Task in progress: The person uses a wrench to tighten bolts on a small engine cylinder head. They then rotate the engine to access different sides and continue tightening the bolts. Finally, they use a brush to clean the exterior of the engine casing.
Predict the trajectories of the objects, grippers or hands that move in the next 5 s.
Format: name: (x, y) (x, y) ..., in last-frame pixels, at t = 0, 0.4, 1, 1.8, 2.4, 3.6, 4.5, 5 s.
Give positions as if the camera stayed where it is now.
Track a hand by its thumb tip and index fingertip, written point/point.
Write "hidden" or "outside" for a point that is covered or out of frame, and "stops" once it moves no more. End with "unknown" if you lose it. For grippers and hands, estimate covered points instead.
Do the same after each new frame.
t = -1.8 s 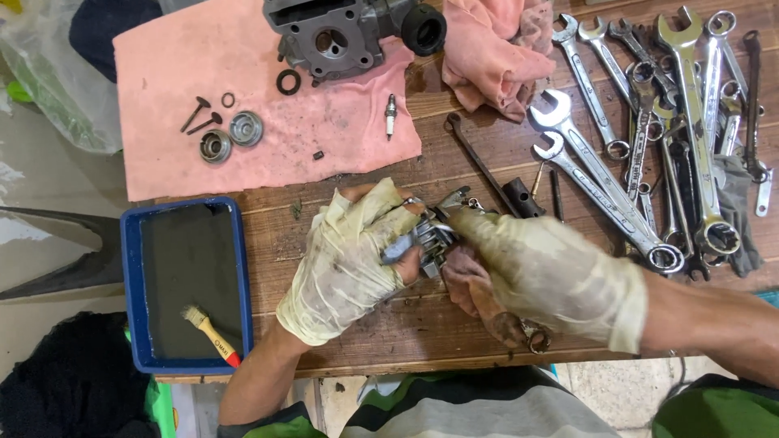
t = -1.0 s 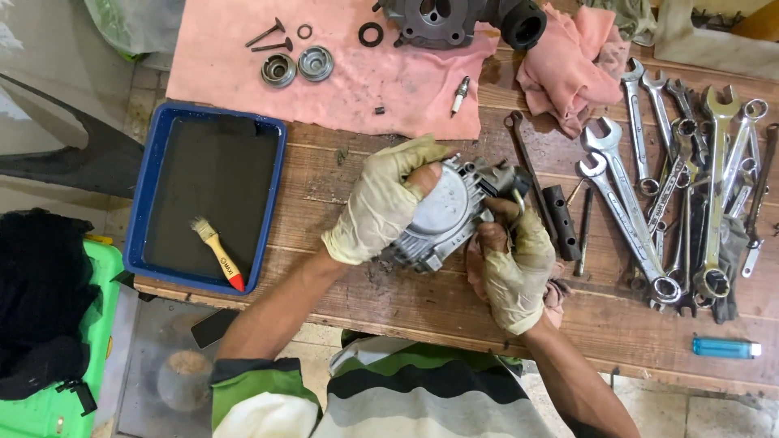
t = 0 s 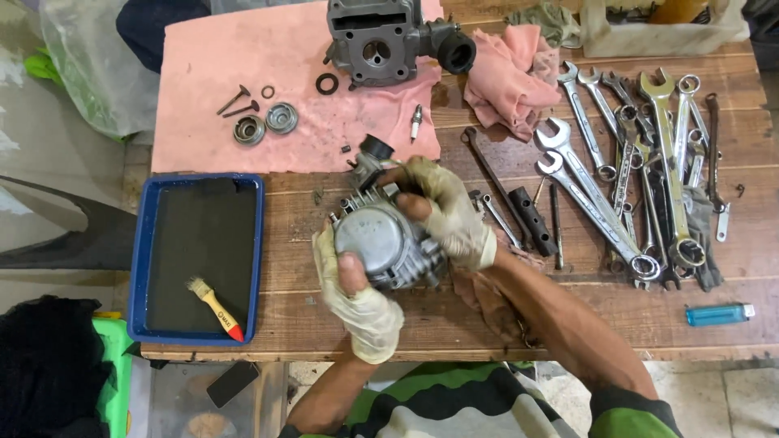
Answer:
silver finned cylinder head with round cover: (380, 234) (389, 217) (393, 209) stops
small slim silver wrench: (408, 173) (406, 146) (471, 142) (483, 204) (464, 168) (487, 192) (496, 256) (493, 192)
left hand: (341, 265)/(327, 227) (397, 243)/(339, 215) (438, 253)/(409, 193) (427, 237)/(417, 208) (426, 234)/(407, 204) (425, 237)/(424, 222) (415, 230)/(421, 221) (427, 235)/(420, 222)
right hand: (392, 202)/(375, 186) (395, 172)/(374, 161) (452, 146)/(442, 137) (456, 224)/(451, 214) (450, 200)/(437, 201) (478, 211)/(446, 206) (474, 239)/(443, 222) (468, 199)/(461, 212)

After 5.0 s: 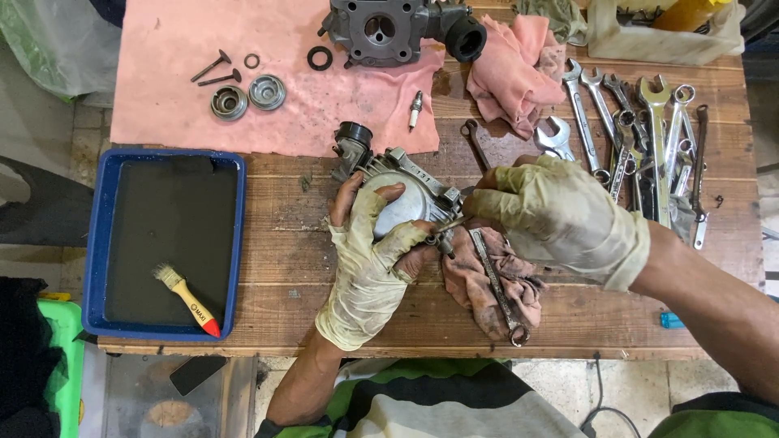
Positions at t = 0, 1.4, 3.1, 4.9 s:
small slim silver wrench: (505, 197) (502, 306) (497, 294) (504, 212)
right hand: (480, 204)/(468, 215) (456, 265)/(447, 255) (458, 272)/(456, 271) (496, 205)/(466, 215)

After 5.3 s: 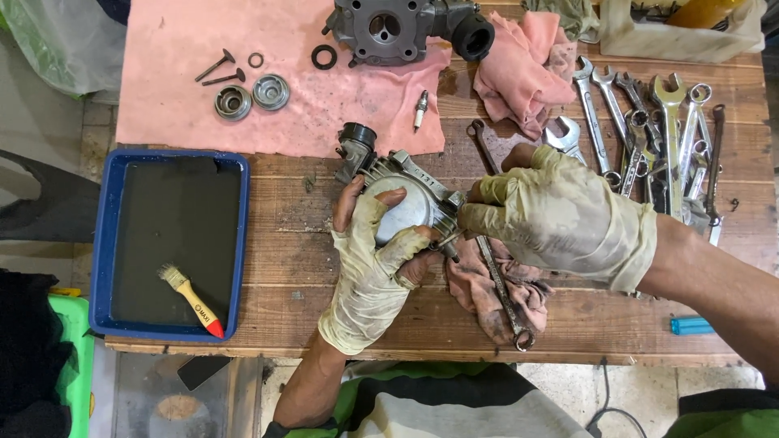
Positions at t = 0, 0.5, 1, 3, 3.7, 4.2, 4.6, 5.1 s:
small slim silver wrench: (505, 186) (491, 173) (509, 294) (510, 196) (500, 181) (517, 278) (514, 201) (502, 187)
right hand: (491, 208)/(459, 221) (467, 208)/(446, 208) (475, 269)/(464, 245) (494, 213)/(458, 215) (480, 208)/(453, 209) (489, 267)/(483, 280) (496, 209)/(457, 208) (487, 210)/(454, 212)

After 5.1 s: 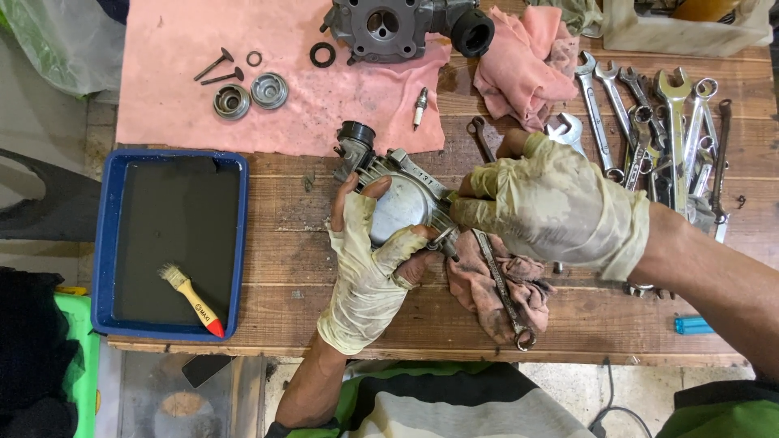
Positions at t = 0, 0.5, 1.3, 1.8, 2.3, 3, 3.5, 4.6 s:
small slim silver wrench: (499, 185) (511, 252) (502, 194) (484, 177) (501, 312) (494, 186) (478, 175) (504, 290)
right hand: (484, 208)/(450, 210) (487, 249)/(471, 240) (488, 210)/(450, 211) (465, 188)/(439, 203) (458, 283)/(455, 258) (477, 205)/(449, 212) (461, 198)/(436, 205) (464, 279)/(465, 277)

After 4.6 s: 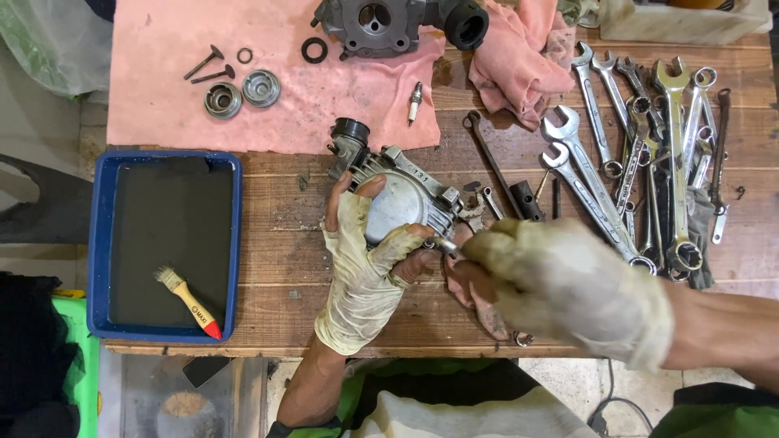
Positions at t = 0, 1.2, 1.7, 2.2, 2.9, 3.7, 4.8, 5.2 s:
small slim silver wrench: (505, 286) (497, 190) (501, 286) (512, 200) (488, 178) (503, 196) (522, 259) (519, 228)
left hand: (434, 254)/(430, 230) (428, 254)/(424, 235) (424, 240)/(419, 217) (433, 256)/(431, 236) (431, 246)/(426, 233) (430, 253)/(428, 234) (421, 228)/(387, 197) (432, 233)/(391, 198)
right hand: (464, 275)/(466, 274) (479, 163)/(487, 184) (465, 276)/(448, 238) (483, 226)/(458, 216) (464, 206)/(440, 208) (465, 219)/(457, 220) (489, 264)/(450, 239) (483, 246)/(449, 229)

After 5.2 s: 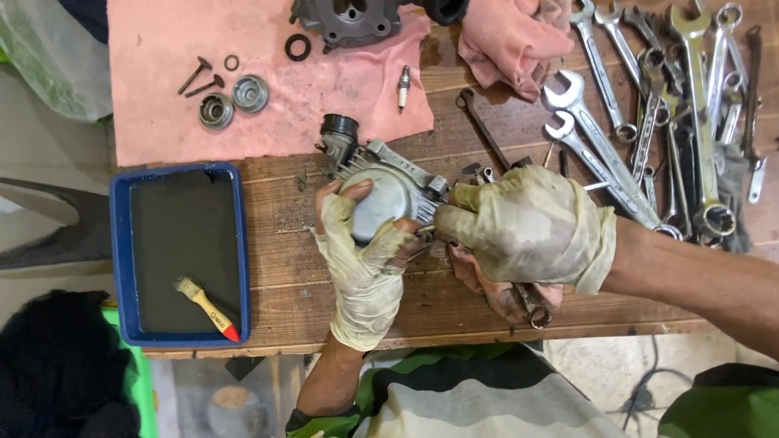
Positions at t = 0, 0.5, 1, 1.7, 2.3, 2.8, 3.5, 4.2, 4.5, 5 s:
silver finned cylinder head with round cover: (385, 198) (409, 195) (400, 199) (387, 204) (380, 203) (373, 203) (381, 196) (382, 232) (379, 227) (367, 188)
small slim silver wrench: (514, 208) (506, 188) (508, 191) (517, 192) stops
left hand: (416, 224)/(372, 192) (435, 244)/(405, 196) (411, 250)/(356, 187) (392, 264)/(335, 166) (403, 277)/(309, 192) (394, 250)/(305, 174) (397, 207)/(323, 128) (353, 236)/(338, 155) (360, 235)/(317, 150) (410, 209)/(325, 116)
right hand: (477, 230)/(439, 217) (501, 170)/(509, 176) (471, 217)/(468, 168) (428, 249)/(426, 168) (419, 251)/(426, 167) (411, 246)/(400, 142) (412, 217)/(423, 129) (433, 235)/(431, 155) (434, 239)/(443, 156) (433, 190)/(425, 159)

